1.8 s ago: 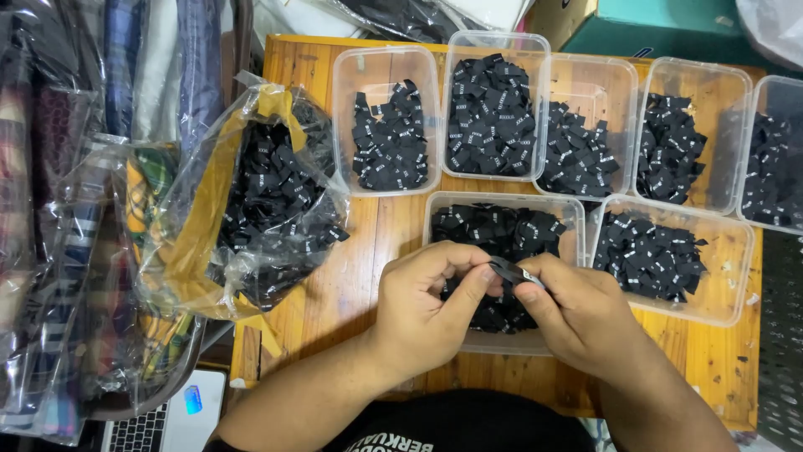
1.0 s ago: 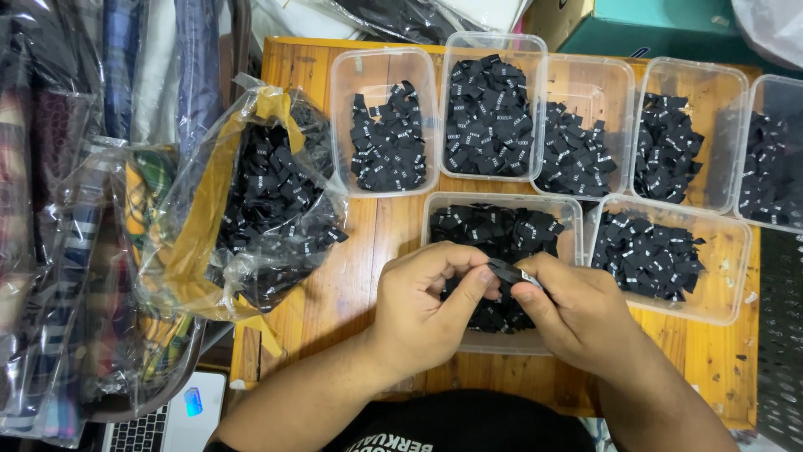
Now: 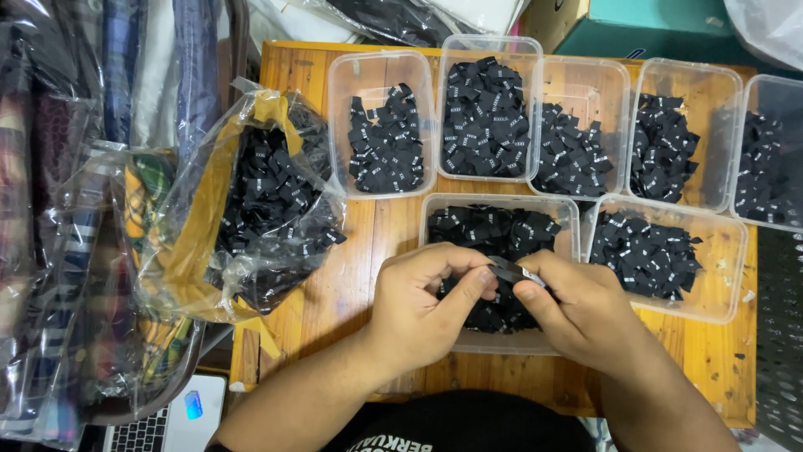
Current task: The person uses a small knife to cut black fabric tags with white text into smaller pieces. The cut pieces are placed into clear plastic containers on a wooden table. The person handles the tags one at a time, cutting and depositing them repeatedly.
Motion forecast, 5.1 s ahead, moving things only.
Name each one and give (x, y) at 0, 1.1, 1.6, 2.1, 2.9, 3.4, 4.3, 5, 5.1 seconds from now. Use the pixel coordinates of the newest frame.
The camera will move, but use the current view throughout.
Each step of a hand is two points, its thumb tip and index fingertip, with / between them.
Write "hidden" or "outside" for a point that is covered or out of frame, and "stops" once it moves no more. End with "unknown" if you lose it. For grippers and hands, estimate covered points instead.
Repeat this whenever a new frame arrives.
small black thread snips: (521, 274) (560, 249) (568, 269) (544, 278) (544, 272) (544, 263) (506, 268) stops
black fabric tag with white text: (492, 265) (488, 266) (513, 254) (509, 274) (505, 272) (491, 263) (480, 255) stops
left hand: (490, 269)/(495, 274) (477, 267)/(505, 250) (495, 288)/(526, 262) (502, 279)/(517, 262) (497, 275)/(496, 270) (488, 267)/(492, 259) (476, 261)/(480, 255) stops
right hand: (521, 288)/(516, 285) (572, 258)/(538, 271) (535, 284)/(526, 275) (513, 287)/(518, 295) (511, 282)/(515, 285) (536, 275)/(519, 275) (506, 284)/(504, 294) stops

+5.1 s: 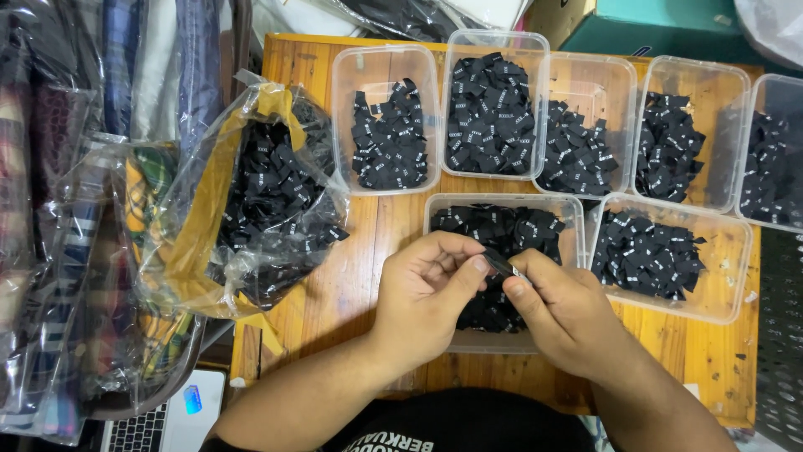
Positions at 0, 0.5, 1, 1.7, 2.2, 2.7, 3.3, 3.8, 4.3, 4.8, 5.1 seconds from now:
small black thread snips: (512, 269) (511, 269) (508, 269) (514, 271) (511, 269) (540, 249) (553, 258) (587, 205) (623, 183) (687, 172) (671, 187)
black fabric tag with white text: (487, 255) (487, 255) (489, 258) (489, 259) (491, 259) (499, 263) (500, 266) (530, 204) hidden hidden hidden
left hand: (485, 263)/(487, 255) (484, 263)/(487, 258) (487, 265)/(491, 262) (484, 265)/(489, 259) (487, 266)/(490, 261) (492, 270)/(504, 248) (482, 266)/(504, 240) (461, 258)/(478, 244) (450, 240)/(464, 233) (464, 284)/(467, 297) (431, 289)/(444, 299)
right hand: (512, 282)/(512, 294) (512, 285)/(509, 292) (514, 283)/(511, 298) (517, 286)/(515, 296) (516, 283)/(513, 298) (544, 262)/(518, 268) (517, 270)/(519, 253) (544, 206)/(550, 203) (589, 178)/(584, 169) (657, 174)/(640, 181) (648, 183)/(624, 195)

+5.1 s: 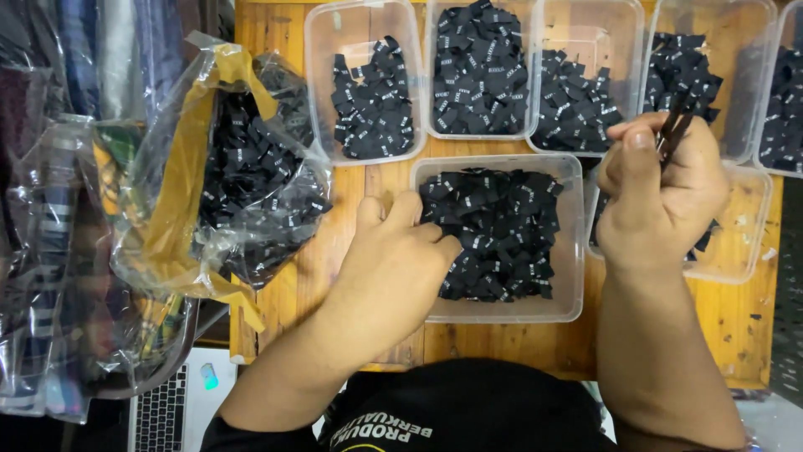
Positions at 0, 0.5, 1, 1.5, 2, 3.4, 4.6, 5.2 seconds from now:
small black thread snips: (673, 132) (662, 150) (577, 209) (549, 214) (546, 218) (500, 230) stops
black fabric tag with white text: hidden hidden (468, 227) (489, 233) (485, 229) (462, 218) (463, 227) (463, 227)
left hand: (418, 259)/(430, 268) (433, 271)/(433, 290) (465, 240)/(468, 216) (480, 246)/(476, 213) (487, 244)/(486, 217) (456, 225)/(461, 215) (459, 233)/(463, 222) (460, 232)/(465, 225)
right hand: (646, 128)/(620, 145) (630, 140)/(612, 153) (540, 216)/(531, 192) (506, 226)/(512, 233) (499, 231)/(500, 239) (496, 247)/(489, 237) (496, 254)/(492, 242) (495, 255)/(497, 245)

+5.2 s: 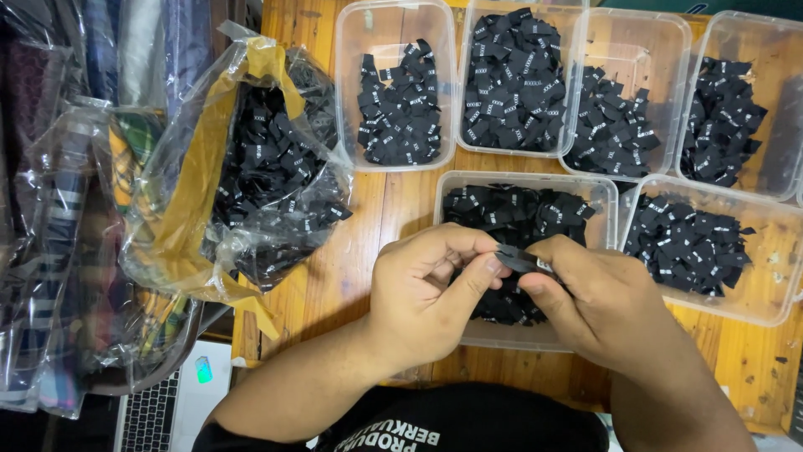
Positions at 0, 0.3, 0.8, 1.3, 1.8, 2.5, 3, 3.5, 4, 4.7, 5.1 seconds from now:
small black thread snips: (531, 262) (531, 264) (535, 265) (563, 235) (586, 241) (596, 248) (588, 167) (638, 203) (623, 216) (584, 243) (555, 244)
black fabric tag with white text: (499, 254) (500, 255) (503, 257) (503, 241) (510, 247) (537, 244) hidden hidden hidden hidden hidden
black fabric tag with white text: hidden hidden hidden hidden hidden hidden hidden hidden hidden (501, 287) (492, 249)
left hand: (496, 260)/(501, 252) (497, 260)/(502, 253) (500, 259)/(505, 258) (495, 248)/(493, 221) (488, 257)/(520, 225) (499, 266)/(519, 237) (454, 222)/(476, 214) (418, 272)/(450, 275) (444, 265)/(468, 271) (494, 283)/(517, 277) (493, 265)/(483, 221)
right hand: (527, 284)/(527, 272) (529, 285)/(529, 270) (532, 284)/(535, 278) (575, 248)/(558, 224) (556, 256)/(555, 223) (546, 254)/(549, 262) (565, 167)/(585, 116) (608, 203)/(593, 199) (595, 212)/(580, 210) (551, 248)/(538, 242) (568, 248)/(526, 256)

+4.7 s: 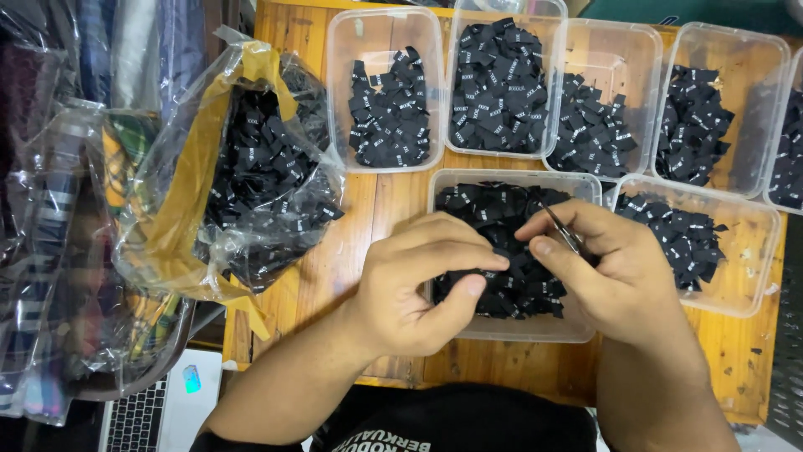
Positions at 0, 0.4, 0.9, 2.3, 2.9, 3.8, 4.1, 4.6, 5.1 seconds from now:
small black thread snips: (568, 236) (542, 237) (527, 246) (563, 239) (549, 251) (567, 236) (565, 236) (560, 237) (554, 240)
black fabric tag with white text: (491, 275) (482, 241) (482, 232) (510, 221) (498, 245) hidden hidden hidden hidden
left hand: (484, 271)/(505, 265) (483, 257)/(473, 214) (477, 240)/(471, 225) (475, 256)/(506, 224) (482, 249)/(489, 232) (401, 172)/(403, 138) (471, 277)/(474, 280) (472, 298)/(452, 312) (476, 266)/(479, 270)
right hand: (538, 242)/(526, 236) (553, 240)/(514, 250) (524, 254)/(512, 255) (531, 248)/(527, 240) (513, 264)/(517, 265) (535, 242)/(526, 237) (531, 242)/(528, 235) (532, 242)/(527, 237) (523, 254)/(519, 241)

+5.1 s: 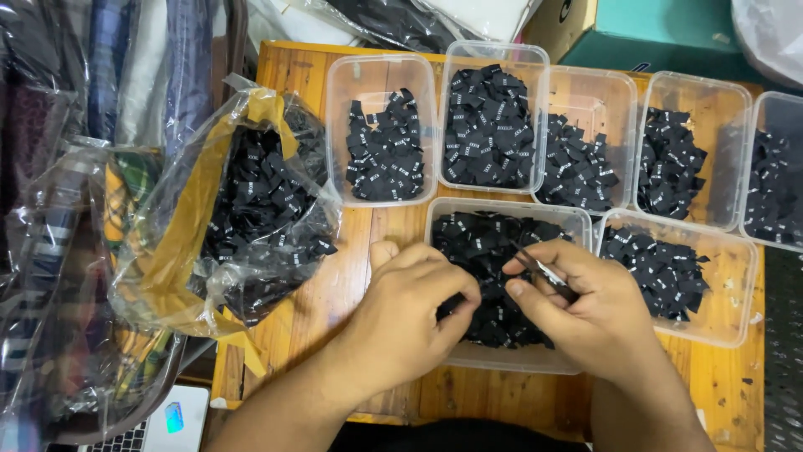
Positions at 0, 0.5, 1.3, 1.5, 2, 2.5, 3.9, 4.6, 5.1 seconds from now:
small black thread snips: (545, 274) (540, 277) (540, 279) (539, 276) (653, 257) (654, 249) (590, 279) (594, 262) (592, 269)
black fabric tag with white text: hidden (492, 286) (492, 284) (488, 277) (588, 259) hidden hidden hidden hidden
left hand: (470, 299)/(473, 304) (485, 297)/(484, 270) (484, 291)/(483, 270) (477, 289)/(478, 264) (481, 293)/(486, 273) (476, 281)/(482, 272) (489, 311)/(498, 272) (487, 305)/(485, 296) (485, 303)/(489, 291)
right hand: (515, 287)/(511, 274) (511, 292)/(504, 274) (510, 290)/(505, 273) (518, 284)/(503, 277) (612, 257)/(602, 268) (639, 260)/(640, 273) (521, 316)/(577, 303) (522, 294)/(568, 295) (512, 298)/(562, 299)

